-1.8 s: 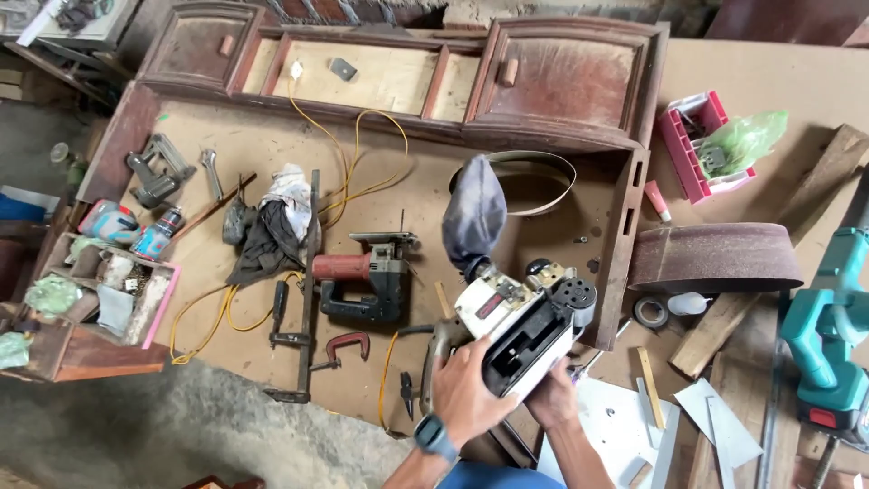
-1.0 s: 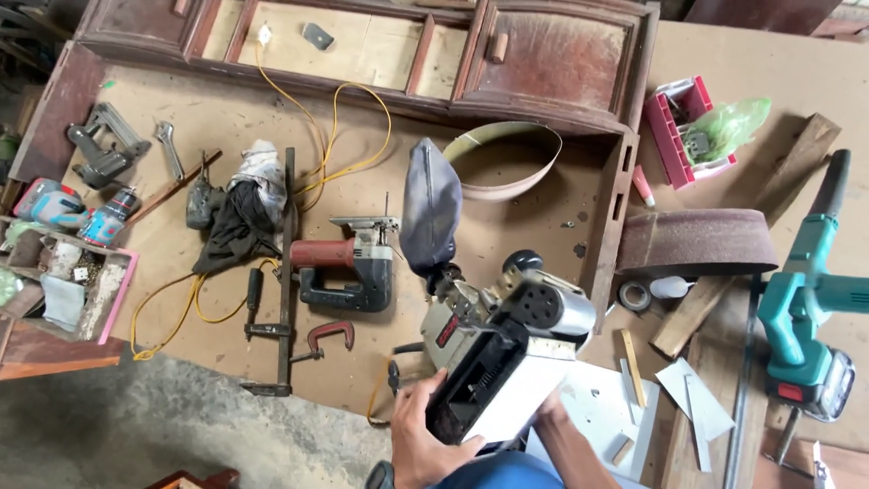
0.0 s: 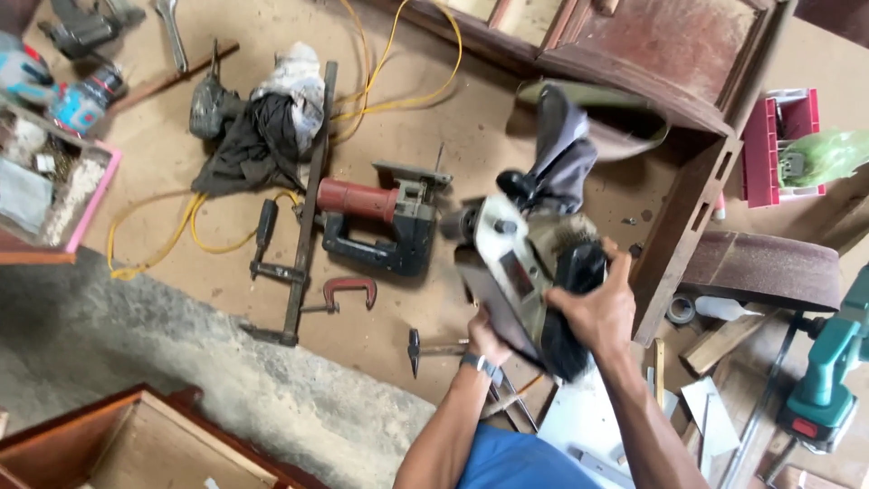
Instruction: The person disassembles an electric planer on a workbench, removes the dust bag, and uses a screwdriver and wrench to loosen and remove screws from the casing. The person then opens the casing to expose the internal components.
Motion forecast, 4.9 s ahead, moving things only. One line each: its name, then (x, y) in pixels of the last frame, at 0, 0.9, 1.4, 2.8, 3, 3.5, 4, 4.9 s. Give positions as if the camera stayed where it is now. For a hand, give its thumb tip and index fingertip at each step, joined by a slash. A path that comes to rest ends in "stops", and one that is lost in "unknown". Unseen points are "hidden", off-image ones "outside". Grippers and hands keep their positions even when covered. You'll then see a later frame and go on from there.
belt sander with grey dust bag: (532, 278) (550, 273) (569, 275) (586, 284) (585, 282) (580, 269) (576, 268) (557, 278)
small white squeeze bottle: (720, 308) (720, 308) (720, 308) (730, 307) (761, 343) (611, 309) (595, 301) hidden
left hand: (487, 296)/(507, 287) (502, 281)/(505, 282) (578, 321)/(531, 282) (610, 334)/(532, 287) (610, 334)/(533, 285) (607, 331)/(535, 289) stops
right hand: (543, 296)/(597, 255) (572, 290)/(617, 260) (580, 291)/(629, 248) (705, 298)/(737, 299) (734, 331)/(791, 336) (594, 335)/(607, 296) (580, 311)/(595, 286) (565, 291)/(589, 272)

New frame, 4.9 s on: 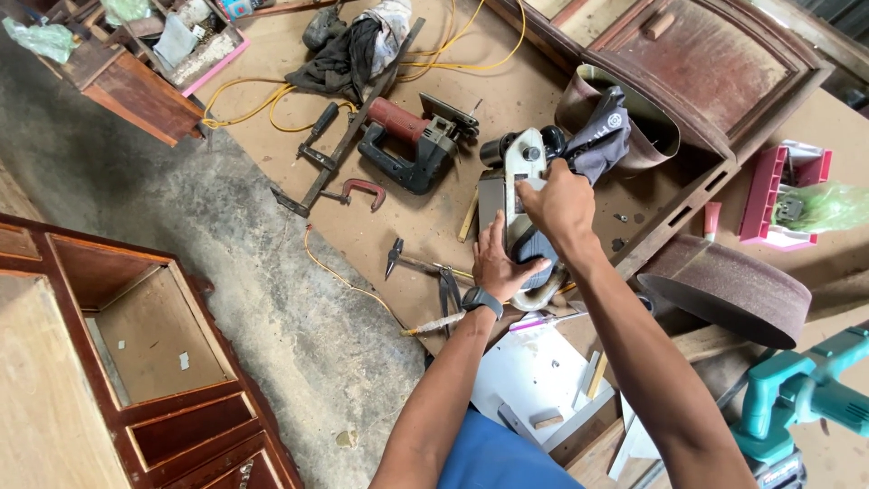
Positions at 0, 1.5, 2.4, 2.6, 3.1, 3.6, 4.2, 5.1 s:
belt sander with grey dust bag: (519, 201) (520, 201) (530, 198) stops
left hand: (547, 265)/(498, 212) (546, 265)/(498, 215) (543, 267)/(501, 220) (539, 266)/(501, 222) (539, 268)/(503, 232) (532, 262)/(503, 237) (529, 263)/(499, 243) (535, 269)/(493, 244)
right hand: (514, 192)/(540, 187) (503, 186)/(540, 180) (515, 213)/(537, 218) (509, 218)/(534, 222) (504, 228)/(532, 226) (501, 240)/(528, 230) (499, 240)/(522, 228) (512, 249)/(517, 224)

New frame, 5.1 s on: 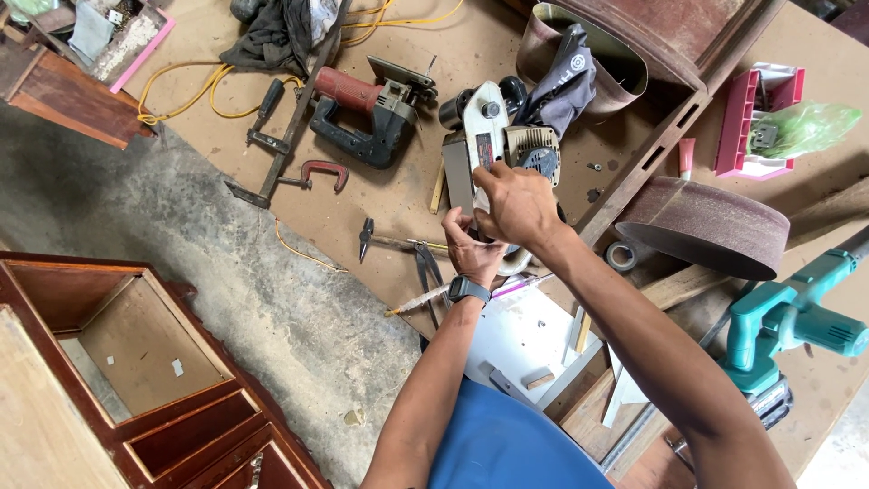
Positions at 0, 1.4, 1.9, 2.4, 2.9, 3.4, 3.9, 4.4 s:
belt sander with grey dust bag: (500, 155) (498, 155) (497, 152) (502, 170) (506, 175) (502, 172) stops
small white squeeze bottle: (482, 201) (489, 207) (499, 198) (584, 227) (618, 308) (617, 286) (608, 277) (602, 287)
left hand: (508, 231)/(461, 211) (511, 229)/(465, 219) (515, 227)/(461, 211) (515, 228)/(451, 172) (515, 232)/(458, 179) (507, 232)/(454, 182) (509, 233)/(459, 172) (512, 231)/(464, 172)
right hand: (480, 214)/(481, 187) (498, 216)/(470, 202) (508, 213)/(490, 195) (579, 237)/(599, 223) (605, 320)/(608, 303) (592, 281)/(620, 283) (573, 279)/(623, 274) (578, 281)/(617, 286)

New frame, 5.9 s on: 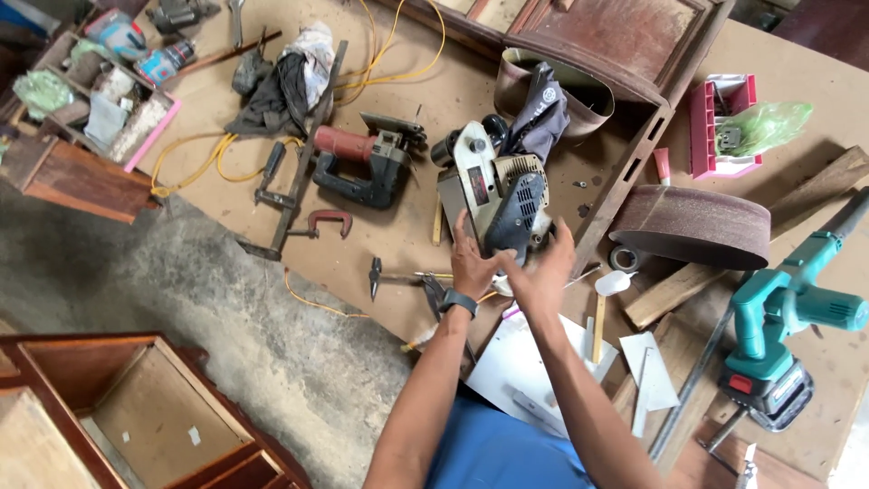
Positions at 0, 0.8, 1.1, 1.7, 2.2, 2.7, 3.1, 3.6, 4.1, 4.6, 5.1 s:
belt sander with grey dust bag: (496, 200) (481, 187) (482, 188) (487, 187) (480, 189) (481, 188) (475, 187) (485, 183) stops
left hand: (514, 250)/(465, 208) (466, 254)/(458, 210) (461, 197)/(462, 209) (463, 210)/(477, 127) (475, 233)/(464, 214) (476, 241)/(468, 236) (468, 236)/(462, 220) (471, 236)/(499, 171) (461, 213)/(490, 179) (467, 242)/(489, 182) (467, 224)/(489, 181)
right hand: (505, 258)/(562, 220) (463, 237)/(517, 192) (465, 237)/(519, 194) (466, 236)/(518, 191) (465, 242)/(519, 192) (462, 245)/(518, 191) (463, 248)/(517, 192) (470, 249)/(518, 191) (472, 249)/(518, 192) (471, 251)/(518, 193) (469, 251)/(519, 199)

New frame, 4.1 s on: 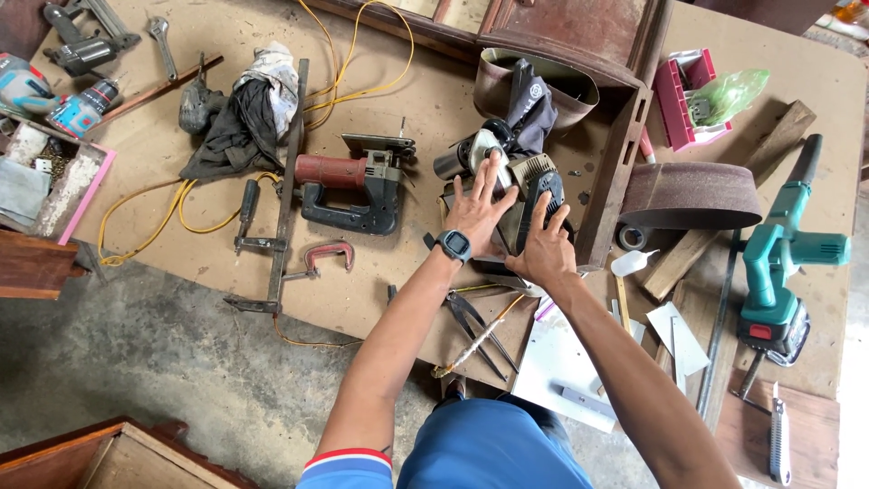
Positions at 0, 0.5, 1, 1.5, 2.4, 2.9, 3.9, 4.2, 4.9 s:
left hand: (486, 227)/(514, 189) (498, 255)/(512, 192) (494, 237)/(513, 191) (502, 261)/(516, 195) (504, 263)/(515, 195) (501, 261)/(515, 194) (510, 252)/(516, 197) (519, 251)/(507, 185) (507, 257)/(502, 245)
right hand: (508, 263)/(547, 198) (507, 265)/(547, 199) (507, 265)/(550, 205) (514, 274)/(548, 205) (534, 276)/(549, 202) stops

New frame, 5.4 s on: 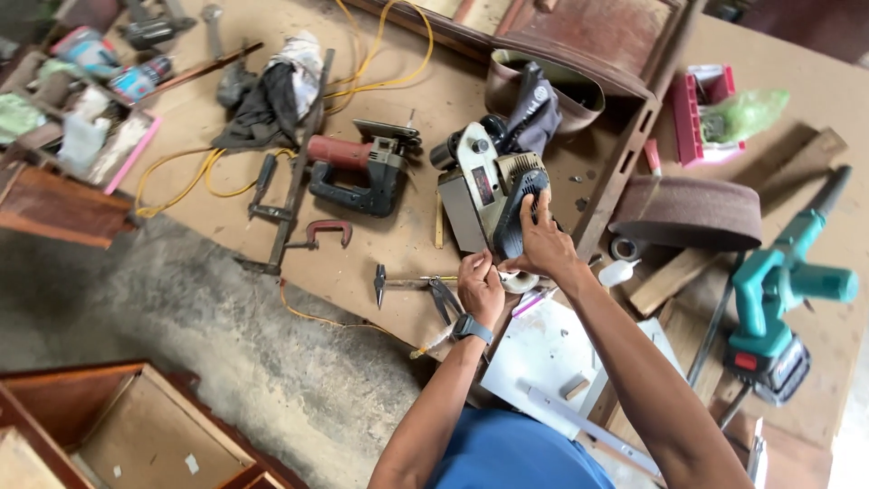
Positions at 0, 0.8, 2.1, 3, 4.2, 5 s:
left hand: (492, 267)/(490, 250) (490, 267)/(477, 245) (482, 251)/(472, 220) (479, 254)/(477, 247) (487, 256)/(483, 251) (485, 254)/(485, 249)
right hand: (502, 273)/(527, 198) (522, 276)/(530, 202) (537, 265)/(531, 196) stops

